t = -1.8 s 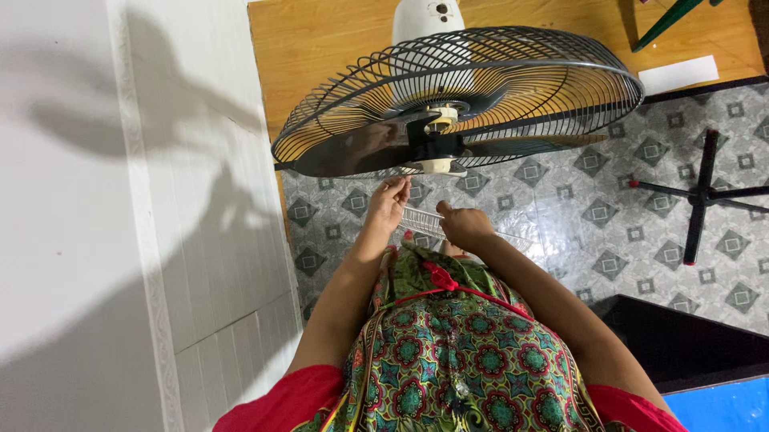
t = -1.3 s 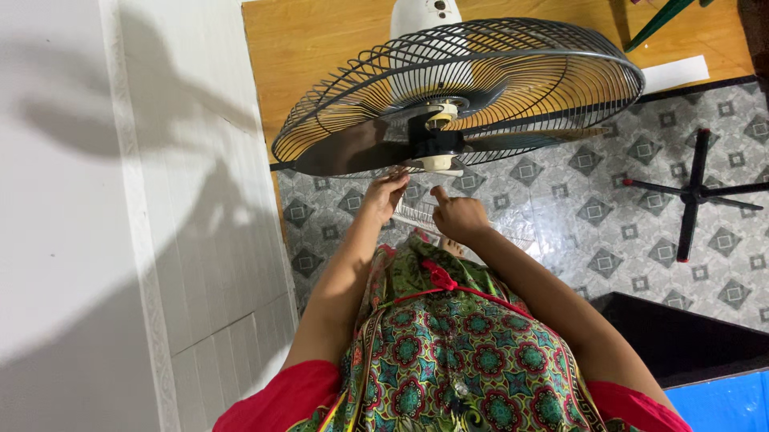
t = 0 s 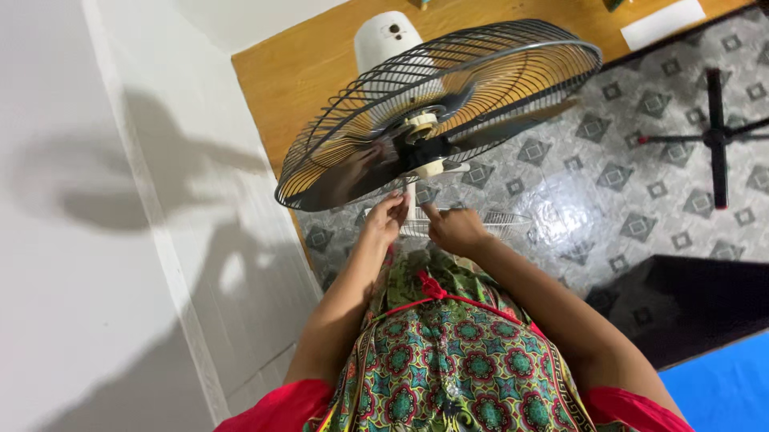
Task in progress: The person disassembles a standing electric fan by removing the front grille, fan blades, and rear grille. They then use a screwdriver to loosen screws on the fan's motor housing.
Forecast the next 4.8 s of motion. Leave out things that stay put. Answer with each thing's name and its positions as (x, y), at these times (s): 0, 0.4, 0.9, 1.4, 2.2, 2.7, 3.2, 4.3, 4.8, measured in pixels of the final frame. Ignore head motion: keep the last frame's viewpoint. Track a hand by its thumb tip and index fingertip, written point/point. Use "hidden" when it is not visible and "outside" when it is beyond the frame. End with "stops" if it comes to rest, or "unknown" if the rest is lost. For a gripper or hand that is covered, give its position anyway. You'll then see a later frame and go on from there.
white wire fan grille: (440, 224) (467, 257) (599, 320) outside outside outside outside outside hidden
standing fan with black rear grille: (412, 101) (412, 101) (412, 101) (412, 101) (412, 101) (412, 101) (412, 101) (412, 101) (518, 122)
black three-blade fan propeller: (423, 149) (423, 149) (423, 149) (423, 149) (423, 149) (423, 149) (423, 149) (423, 149) (523, 165)
cream blade lock cap: (429, 169) (429, 169) (429, 169) (429, 169) (429, 169) (429, 169) (429, 169) (540, 183) (534, 188)
left hand: (400, 198)/(398, 192) (403, 218)/(406, 214) (579, 264)/(575, 271) (736, 324)/(721, 319) (724, 330)/(712, 333) (699, 375)/(694, 372) (649, 335)/(649, 337) (509, 220)/(503, 191) (473, 178)/(452, 180)
right hand: (432, 225)/(426, 206) (478, 283)/(477, 270) (607, 403)/(619, 399) outside (718, 381)/(705, 357) (681, 386)/(673, 378) outside (532, 178)/(512, 190) (515, 174)/(497, 192)

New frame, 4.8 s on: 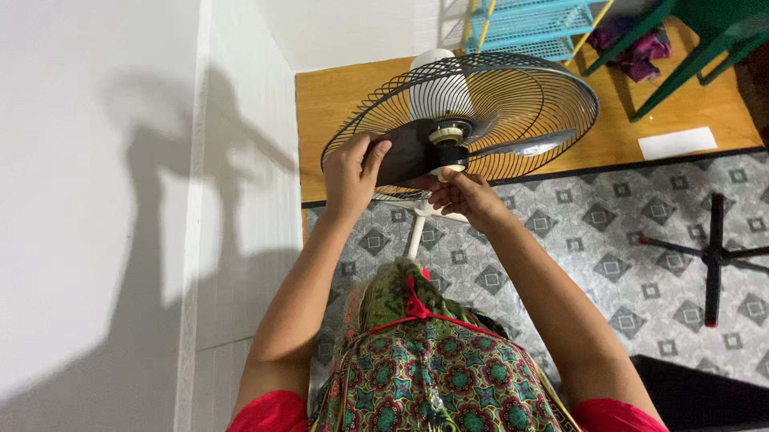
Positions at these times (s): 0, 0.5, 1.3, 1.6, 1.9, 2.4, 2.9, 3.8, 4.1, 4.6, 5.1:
standing fan with black rear grille: (447, 116) (429, 119) (413, 120) (419, 122) (420, 121) (382, 121) (378, 123) (367, 119) (367, 118) (361, 120) (351, 117)
black three-blade fan propeller: (448, 156) (432, 156) (413, 158) (418, 163) (420, 164) (380, 162) (376, 166) (358, 163) (356, 164) (350, 162) (343, 161)
cream blade lock cap: (449, 173) (432, 172) (413, 175) (419, 178) (421, 179) (381, 177) (374, 180) (347, 178) (349, 177) (338, 180) (326, 182)
left hand: (390, 142)/(379, 147) (376, 143)/(361, 151) (421, 177)/(402, 188) (426, 183)/(407, 202) (424, 182)/(410, 187) (383, 177)/(372, 181) (365, 183)/(384, 179) (341, 181)/(360, 177) (341, 182)/(370, 181) (329, 177)/(357, 175) (324, 179)/(347, 183)
right hand: (448, 169)/(434, 185) (427, 173)/(422, 191) (453, 196)/(451, 184) (464, 156)/(477, 127) (477, 161)/(485, 146) (420, 167)/(420, 144) (417, 172)/(421, 156) (388, 170)/(394, 160) (382, 175)/(395, 165) (366, 173)/(380, 164) (359, 166)/(379, 158)

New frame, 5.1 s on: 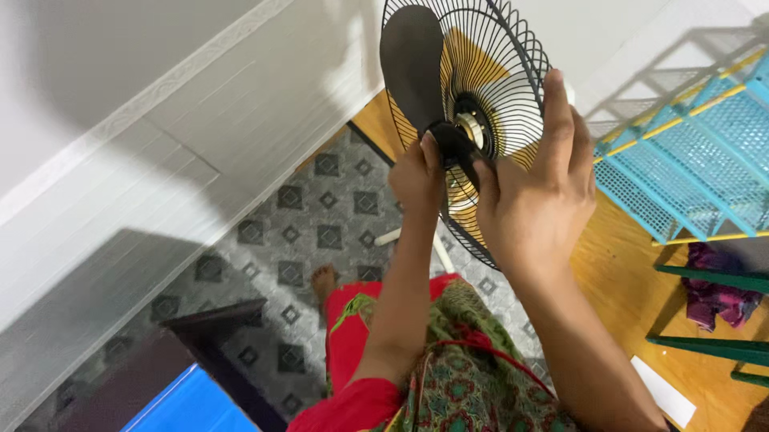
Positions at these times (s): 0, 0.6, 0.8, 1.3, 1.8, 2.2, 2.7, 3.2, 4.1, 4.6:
standing fan with black rear grille: (484, 120) (486, 114) (484, 113) (488, 118) (552, 150) (557, 209) (555, 191) (569, 206) (615, 271) (592, 265)
black three-blade fan propeller: (447, 140) (446, 134) (446, 131) (445, 135) (490, 177) (494, 231) (512, 213) (512, 213) (512, 213) (505, 271)
cream blade lock cap: (429, 139) (429, 132) (430, 132) (432, 131) (525, 245) (525, 245) (525, 245) (525, 245) (600, 345) hidden
left hand: (427, 135)/(429, 157) (419, 128)/(431, 145) (427, 119)/(437, 154) (418, 128)/(431, 145) (374, 107)/(382, 112) (432, 131)/(456, 100) (464, 88)/(486, 77) (462, 127)/(487, 118) (624, 358)/(671, 341) (687, 354)/(697, 358)
right hand: (489, 169)/(509, 183) (480, 173)/(499, 180) (476, 159)/(496, 174) (481, 172)/(495, 178) (570, 222)/(598, 208) (569, 286)/(617, 283) (560, 383)/(581, 370) (494, 333)/(496, 328) (559, 309)/(539, 306) (566, 317)/(544, 312)

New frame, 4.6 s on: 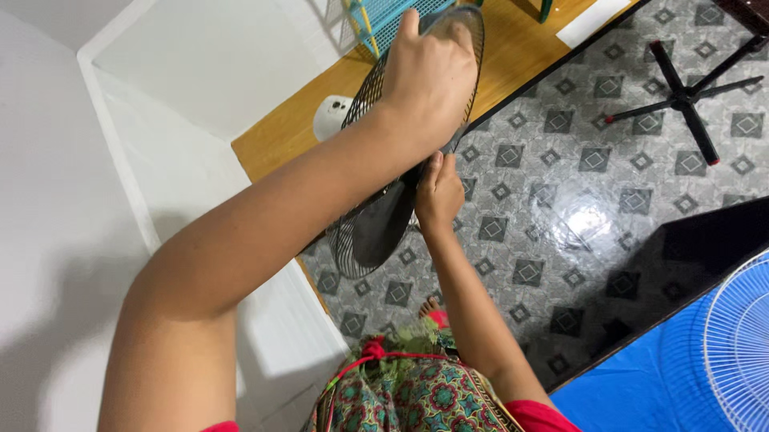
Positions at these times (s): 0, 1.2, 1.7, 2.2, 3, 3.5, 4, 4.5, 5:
standing fan with black rear grille: (373, 144) (377, 97) (378, 109) (379, 109) (369, 112) (372, 114) (363, 115) (360, 111) (368, 100)
black three-blade fan propeller: (402, 192) (410, 198) (407, 216) (415, 209) (395, 214) (395, 220) (394, 218) (397, 204) (399, 179)
left hand: (444, 78)/(449, 66) (467, 57)/(469, 59) (472, 66)/(475, 65) (477, 65)/(478, 69) (470, 73)/(470, 82) (462, 90)/(462, 95) (458, 90)/(459, 92) (444, 76)/(445, 77) (445, 70)/(446, 74)
right hand: (436, 153)/(437, 165) (451, 133)/(447, 140) (447, 139)/(443, 152) (457, 136)/(451, 147) (426, 140)/(427, 142) (423, 149)/(427, 142) (429, 143)/(433, 134) (428, 144)/(428, 141) (441, 136)/(431, 141)

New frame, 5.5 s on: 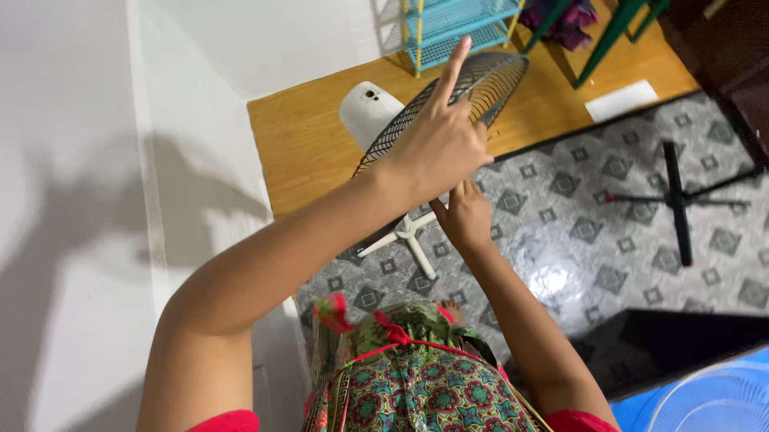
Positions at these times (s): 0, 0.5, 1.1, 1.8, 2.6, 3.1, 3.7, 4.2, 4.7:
black three-blade fan propeller: (390, 220) (408, 181) (428, 158) (423, 170) (399, 165) (396, 172) (397, 169) stops
cream blade lock cap: hidden (417, 192) (439, 174) (433, 181) (408, 183) (403, 188) (406, 187) (409, 185) (405, 181)
left hand: (478, 151)/(450, 142) (394, 216)/(384, 205) (397, 191)/(389, 198) (375, 230)/(382, 233) (294, 204)/(298, 163) (345, 195)/(338, 186) (320, 198)/(321, 187) stops
right hand: (430, 196)/(448, 179) (410, 200)/(433, 193) (430, 178)/(430, 187) (425, 188)/(436, 191) (398, 187)/(405, 198) (395, 193)/(402, 201) (410, 187)/(407, 195) (413, 188)/(414, 194) (418, 178)/(402, 191)

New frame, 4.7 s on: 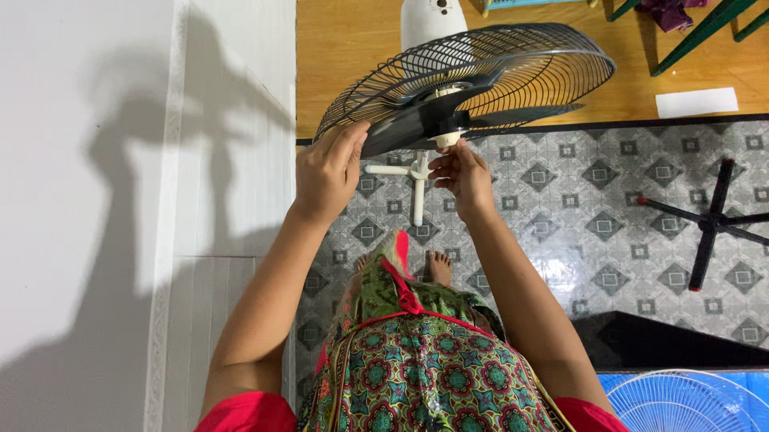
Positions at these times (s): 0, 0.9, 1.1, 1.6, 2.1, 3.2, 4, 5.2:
right hand: (464, 140)/(442, 150) (466, 139)/(438, 152) (465, 140)/(463, 146) (469, 140)/(452, 149) (458, 145)/(460, 142) (469, 145)/(454, 146) (459, 145)/(466, 144) (468, 144)/(461, 147)

